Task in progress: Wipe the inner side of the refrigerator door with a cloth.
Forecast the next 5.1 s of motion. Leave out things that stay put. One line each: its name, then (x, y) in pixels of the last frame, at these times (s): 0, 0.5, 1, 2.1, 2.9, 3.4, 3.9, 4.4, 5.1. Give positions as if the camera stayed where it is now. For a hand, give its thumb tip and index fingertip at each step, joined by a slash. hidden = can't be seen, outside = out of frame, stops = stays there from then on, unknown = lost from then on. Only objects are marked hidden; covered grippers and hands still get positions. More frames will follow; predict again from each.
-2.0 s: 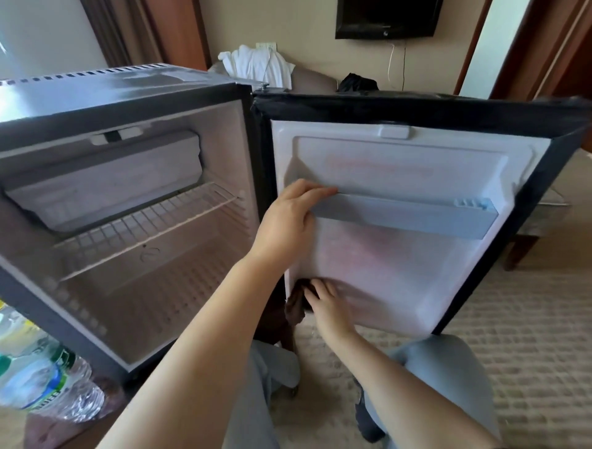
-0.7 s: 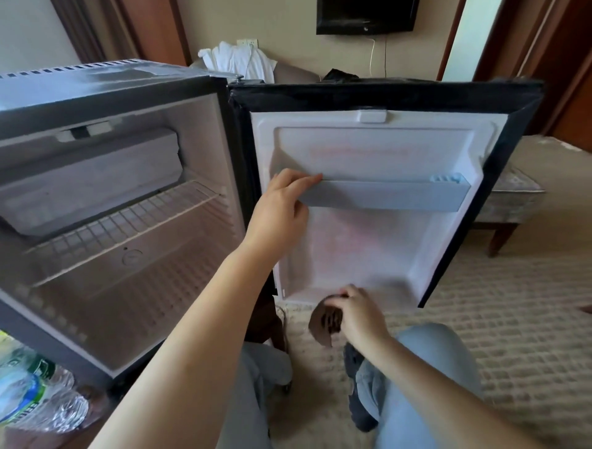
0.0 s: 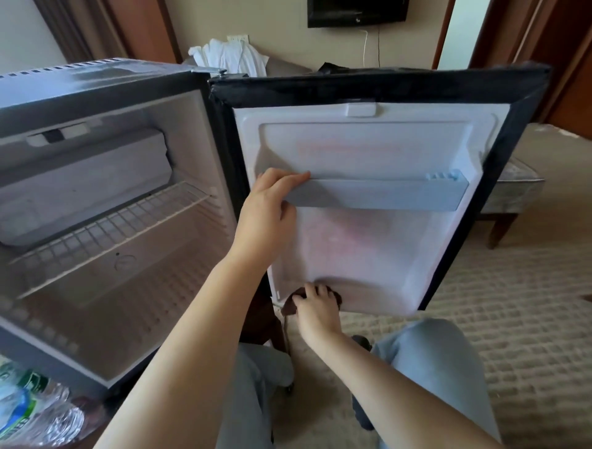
dark brown cloth: (307, 299) (380, 287) (286, 299) (322, 175) (441, 136) (399, 101) (369, 61) (357, 66) (204, 85)
left hand: (279, 203)/(303, 174) (288, 197)/(307, 168) (277, 206)/(303, 171) (283, 207)/(301, 183) (288, 112)/(295, 83) (262, 103)/(258, 60) (264, 114)/(263, 76) (236, 92)/(239, 65) (141, 131)/(145, 105)
right hand: (305, 307)/(300, 296) (380, 299)/(374, 285) (289, 302)/(287, 294) (327, 187)/(319, 171) (470, 143)/(467, 100) (418, 119)/(417, 66) (377, 48)/(368, 52) (356, 49)/(352, 49) (212, 95)/(202, 84)

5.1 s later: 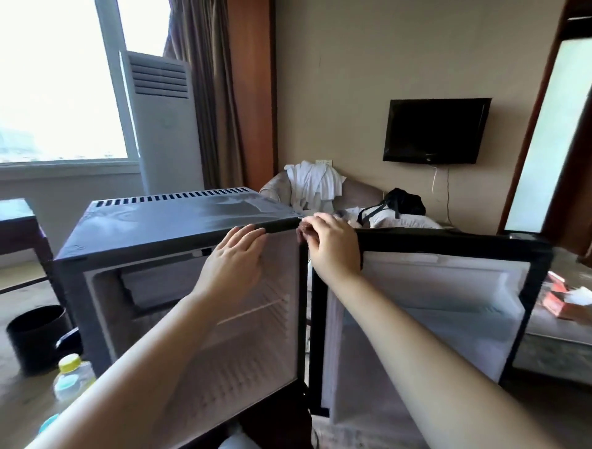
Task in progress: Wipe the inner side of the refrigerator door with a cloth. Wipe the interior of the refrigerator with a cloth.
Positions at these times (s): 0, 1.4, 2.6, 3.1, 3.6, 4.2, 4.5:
dark brown cloth: (305, 231) (256, 378) outside (186, 419) (214, 405) (201, 422) (273, 378)
left hand: (258, 258)/(264, 239) (141, 408)/(152, 373) outside outside/(169, 439) (183, 438)/(181, 432) (186, 425)/(186, 409) (220, 411)/(222, 394)
right hand: (309, 239)/(304, 230) (246, 371)/(238, 352) outside/(199, 440) (185, 419)/(185, 402) (225, 408)/(215, 398) (211, 425)/(192, 418) (283, 380)/(272, 366)

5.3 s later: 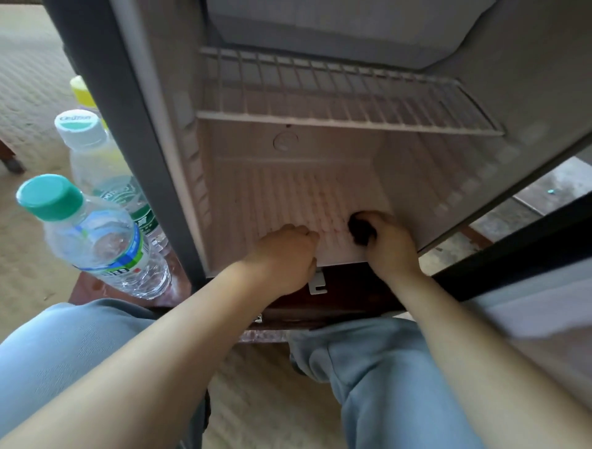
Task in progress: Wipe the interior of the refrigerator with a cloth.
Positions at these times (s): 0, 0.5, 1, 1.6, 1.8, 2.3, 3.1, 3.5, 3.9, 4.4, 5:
dark brown cloth: (361, 229) (344, 180) (354, 231) (338, 180) (336, 179) (341, 245) (340, 248) (333, 219) (321, 184) (334, 250) (324, 208)
left hand: (316, 251)/(318, 230) (314, 249)/(315, 230) (315, 254)/(316, 228) (297, 249)/(298, 227) (303, 248)/(304, 224) (318, 262)/(318, 236) (305, 255)/(305, 228) (302, 250)/(300, 227) (285, 241)/(294, 222) (273, 253)/(284, 231) (285, 247)/(293, 227)
right hand: (371, 237)/(357, 216) (342, 181)/(338, 173) (363, 235)/(350, 219) (335, 167)/(328, 177) (332, 169)/(327, 169) (353, 246)/(337, 229) (349, 251)/(332, 234) (337, 217)/(329, 203) (319, 169)/(320, 167) (339, 250)/(326, 233) (314, 195)/(322, 185)

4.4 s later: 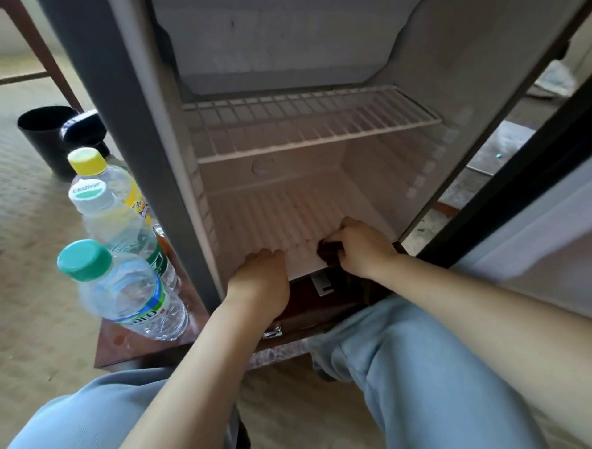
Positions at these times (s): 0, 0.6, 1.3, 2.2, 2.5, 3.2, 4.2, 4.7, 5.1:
dark brown cloth: (329, 252) (311, 217) (310, 209) (326, 220) (326, 226) (323, 222) (314, 221) (306, 209) (322, 233)
left hand: (277, 267)/(282, 245) (287, 258)/(289, 239) (288, 258)/(287, 241) (304, 249)/(303, 232) (311, 253)/(309, 239) (302, 251)/(305, 229) (297, 254)/(299, 238) (288, 247)/(288, 235) (293, 251)/(292, 237)
right hand: (334, 250)/(319, 238) (299, 208)/(304, 197) (306, 195)/(303, 185) (316, 204)/(310, 196) (332, 223)/(316, 211) (322, 215)/(316, 210) (317, 221)/(304, 211) (305, 208)/(298, 202) (323, 234)/(309, 222)

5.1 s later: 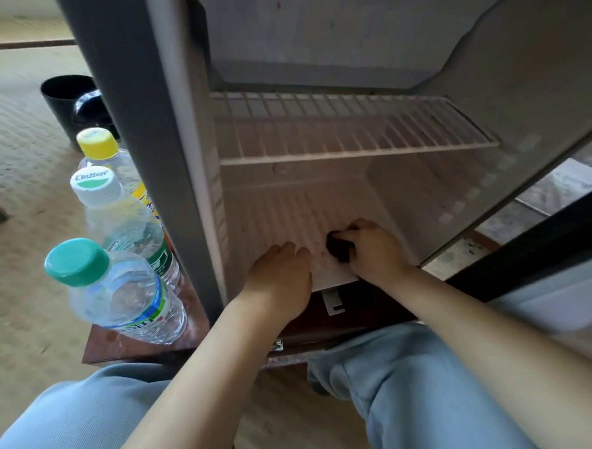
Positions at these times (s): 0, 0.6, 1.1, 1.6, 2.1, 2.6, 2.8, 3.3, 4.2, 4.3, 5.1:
dark brown cloth: (339, 246) (337, 259) (307, 209) (312, 221) (320, 245) (302, 210) (293, 192) (308, 217) (298, 210) (294, 202) (295, 202)
left hand: (308, 265)/(308, 248) (310, 261)/(310, 243) (305, 257)/(307, 242) (306, 262)/(306, 248) (305, 263)/(305, 248) (295, 269)/(300, 249) (296, 267)/(298, 249) (295, 269)/(299, 246) (293, 272)/(294, 244) (290, 271)/(291, 243) (292, 279)/(296, 250)
right hand: (340, 248)/(327, 232) (342, 263)/(322, 246) (307, 207)/(304, 199) (310, 222)/(306, 213) (321, 249)/(306, 234) (305, 211)/(295, 199) (293, 187)/(292, 179) (305, 207)/(302, 196) (298, 203)/(293, 194) (293, 194)/(290, 189) (293, 196)/(293, 192)

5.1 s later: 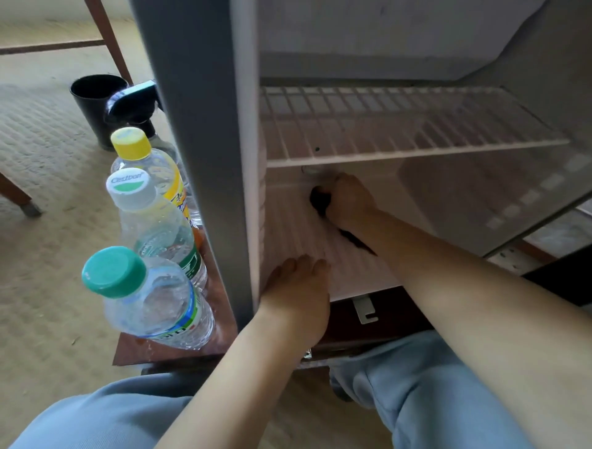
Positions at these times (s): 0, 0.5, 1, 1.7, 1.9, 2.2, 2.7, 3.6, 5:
dark brown cloth: (323, 203) (360, 289) (321, 204) (343, 288) (332, 257) (314, 213) (342, 248) (333, 298) (320, 278)
left hand: (324, 286)/(328, 255) (349, 294)/(348, 269) (331, 287)/(333, 261) (332, 314)/(328, 286) (328, 309)/(324, 279) (325, 296)/(330, 264) (319, 302)/(322, 272) (342, 336)/(342, 314) (320, 356)/(325, 322)
right hand: (321, 196)/(321, 192) (361, 284)/(339, 269) (323, 197)/(327, 191) (351, 288)/(329, 265) (334, 262)/(322, 237) (317, 214)/(310, 201) (354, 249)/(334, 227) (340, 303)/(319, 298) (328, 270)/(305, 264)

